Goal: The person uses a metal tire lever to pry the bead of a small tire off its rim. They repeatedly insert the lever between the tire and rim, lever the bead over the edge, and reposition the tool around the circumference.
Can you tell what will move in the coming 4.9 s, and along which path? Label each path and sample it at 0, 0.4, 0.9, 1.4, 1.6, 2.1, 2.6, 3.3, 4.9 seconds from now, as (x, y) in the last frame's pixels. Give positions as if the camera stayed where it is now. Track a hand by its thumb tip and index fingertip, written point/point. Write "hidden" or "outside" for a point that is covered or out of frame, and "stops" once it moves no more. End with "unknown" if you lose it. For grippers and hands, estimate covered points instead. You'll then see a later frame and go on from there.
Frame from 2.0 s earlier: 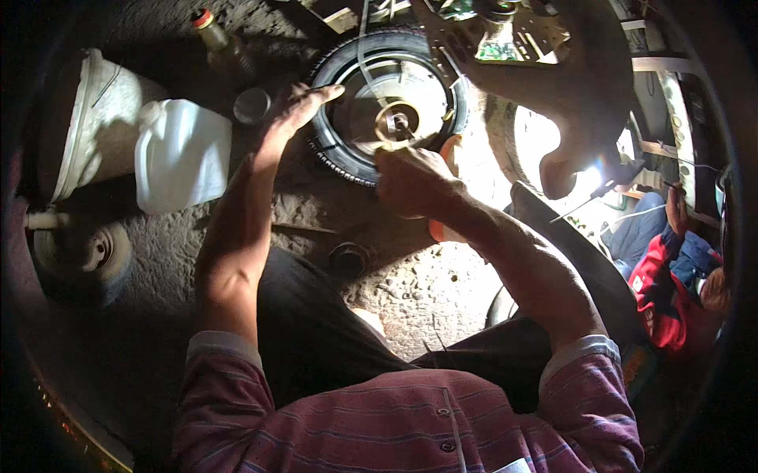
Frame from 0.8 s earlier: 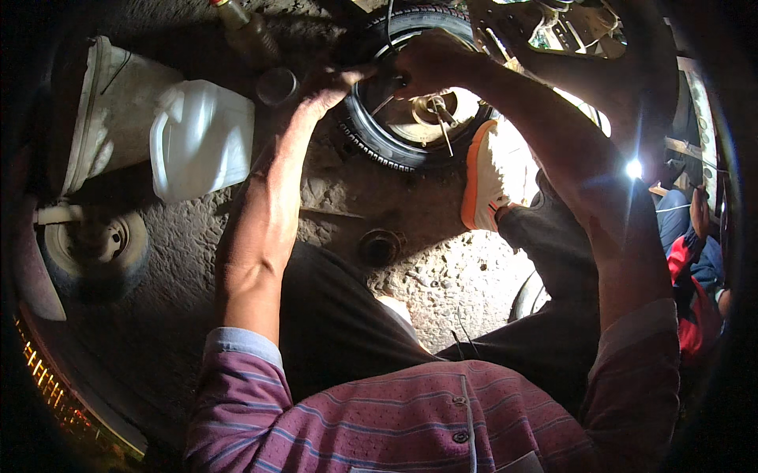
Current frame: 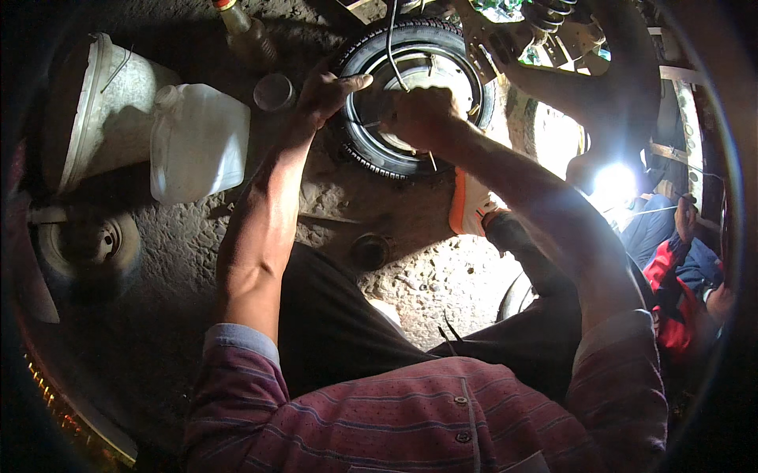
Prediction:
metal tire lever with dark handle: (378, 123) (385, 136) (373, 158) (338, 155) (339, 155) (339, 156) (343, 158) (395, 143) (382, 120)
left hand: (371, 82)/(357, 65) (371, 83)/(354, 68) (372, 81)/(355, 71) (374, 85)/(359, 75) (371, 79)/(348, 61) (372, 57)/(350, 51) (375, 58)/(354, 46) (362, 88)/(345, 79) (369, 95)/(352, 77)
right hand: (382, 126)/(404, 119) (390, 141)/(398, 153) (372, 162)/(367, 165) (317, 171)/(325, 166) (319, 174)/(325, 168) (321, 178)/(327, 172) (325, 179)/(333, 168) (404, 155)/(408, 151) (399, 116)/(401, 105)

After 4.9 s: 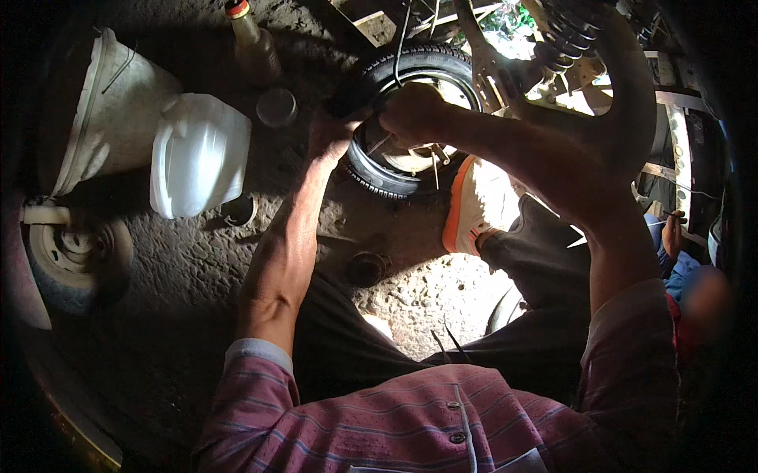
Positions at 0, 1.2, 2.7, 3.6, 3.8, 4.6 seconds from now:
metal tire lever with dark handle: (384, 141) (386, 149) (349, 184) (345, 185) (346, 185) (364, 184)
left hand: (373, 115)/(356, 96) (369, 110)/(352, 96) (368, 112)/(352, 98) (367, 98)/(355, 88) (369, 102)/(351, 90) (363, 116)/(327, 103)
right hand: (401, 138)/(403, 127) (400, 159)/(408, 161) (330, 197)/(336, 203) (327, 199)/(334, 201) (329, 200)/(337, 201) (355, 199)/(361, 210)

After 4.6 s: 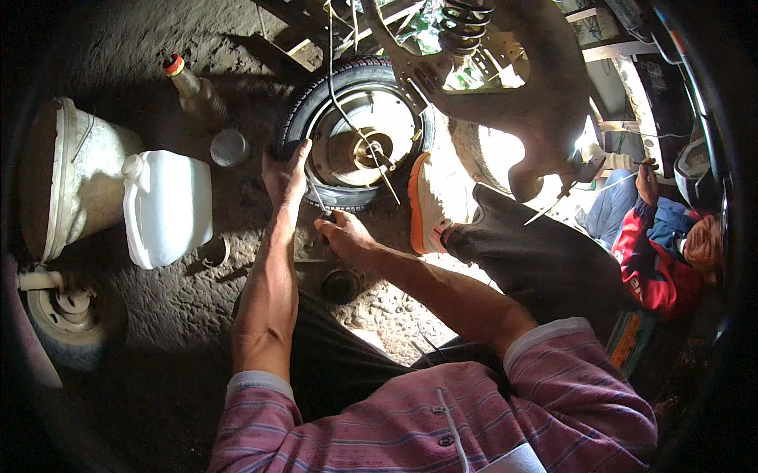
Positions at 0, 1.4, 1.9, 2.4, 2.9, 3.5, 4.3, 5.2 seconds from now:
metal tire lever with dark handle: (322, 206) (410, 211) (415, 171) (352, 252) hidden hidden hidden hidden
left hand: (308, 141)/(275, 136) (308, 138)/(278, 133) (303, 136)/(273, 134) (305, 138)/(278, 136) (303, 141)/(280, 136) (303, 141)/(291, 129) (297, 134)/(291, 128) (321, 107)/(305, 95)
right hand: (315, 222)/(324, 231) (416, 240)/(417, 235) (413, 190)/(415, 176) (364, 262)/(365, 244) (383, 193)/(384, 192) (416, 94)/(421, 94) (409, 89)/(414, 83) (393, 81)/(400, 70)

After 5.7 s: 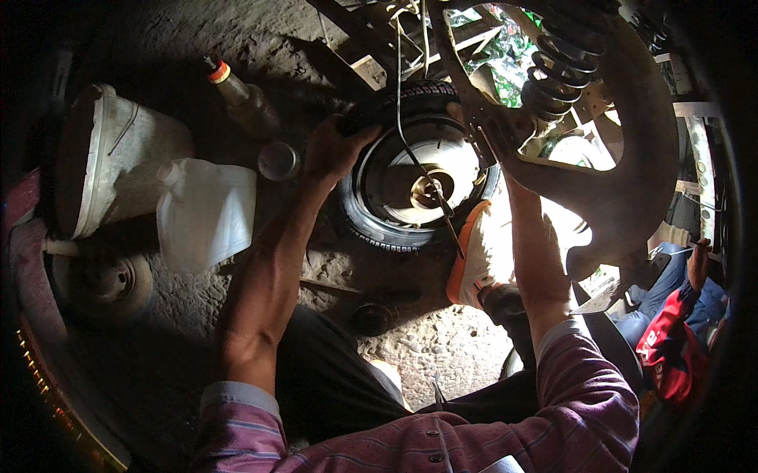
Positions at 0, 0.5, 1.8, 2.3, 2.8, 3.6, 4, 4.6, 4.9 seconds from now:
metal tire lever with dark handle: hidden hidden hidden hidden hidden hidden (440, 252) (430, 229) (406, 203)
left hand: (377, 128)/(358, 117) (382, 127)/(354, 114) (403, 118)/(361, 100) (398, 108)/(374, 99) (345, 148)/(339, 134) (363, 152)/(339, 139) (361, 151)/(344, 139) stops
right hand: (456, 112)/(464, 97) (453, 111)/(461, 92) (493, 150)/(502, 142) (492, 155)/(495, 150) (482, 204)/(488, 196) (403, 302)/(407, 279) (440, 262)/(444, 251) (433, 233)/(446, 213) (426, 199)/(417, 181)

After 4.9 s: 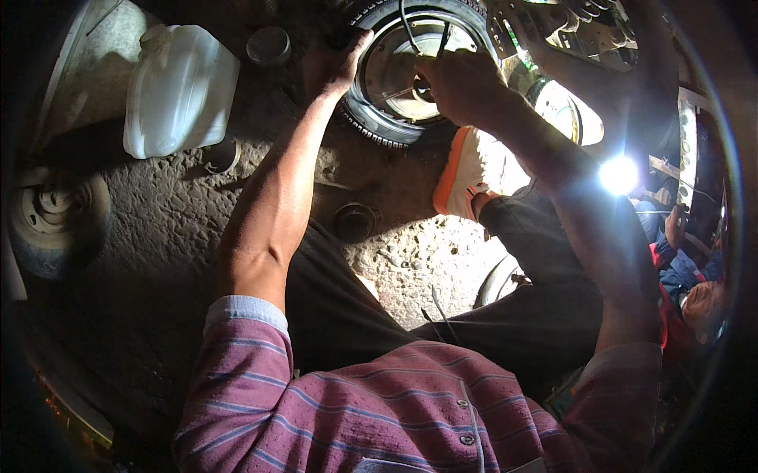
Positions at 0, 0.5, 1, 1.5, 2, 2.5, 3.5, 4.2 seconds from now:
metal tire lever with dark handle: (410, 90) (399, 91) (392, 92) (385, 97) (385, 97) (378, 76) (400, 134) (393, 140)
left hand: (364, 34)/(343, 30) (371, 39)/(349, 32) (372, 42)/(346, 27) (366, 43)/(341, 26) (365, 44)/(339, 30) (360, 57)/(338, 49) (366, 49)/(354, 37) (364, 49)/(352, 36)
right hand: (433, 87)/(425, 70) (413, 91)/(418, 73) (403, 88)/(406, 63) (400, 89)/(402, 64) (399, 93)/(400, 71) (407, 111)/(399, 102) (402, 147)/(411, 157) (392, 152)/(399, 161)

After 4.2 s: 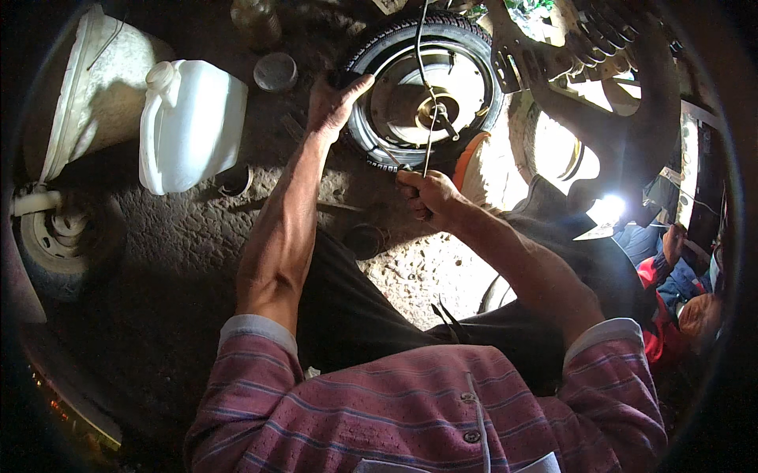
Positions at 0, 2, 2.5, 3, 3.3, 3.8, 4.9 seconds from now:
metal tire lever with dark handle: (399, 164) (421, 151) (432, 112) (417, 112) (407, 120) (388, 140) (370, 159)
left hand: (370, 77)/(357, 61) (374, 85)/(360, 66) (375, 80)/(362, 68) (377, 82)/(357, 62) (377, 82)/(357, 60) (371, 82)/(360, 72) (377, 81)/(334, 59)
right hand: (399, 175)/(405, 185) (432, 156)/(437, 154) (431, 126)/(434, 116) (427, 116)/(438, 115) (428, 117)/(431, 113) (393, 142)/(394, 155) (348, 170)/(343, 169)

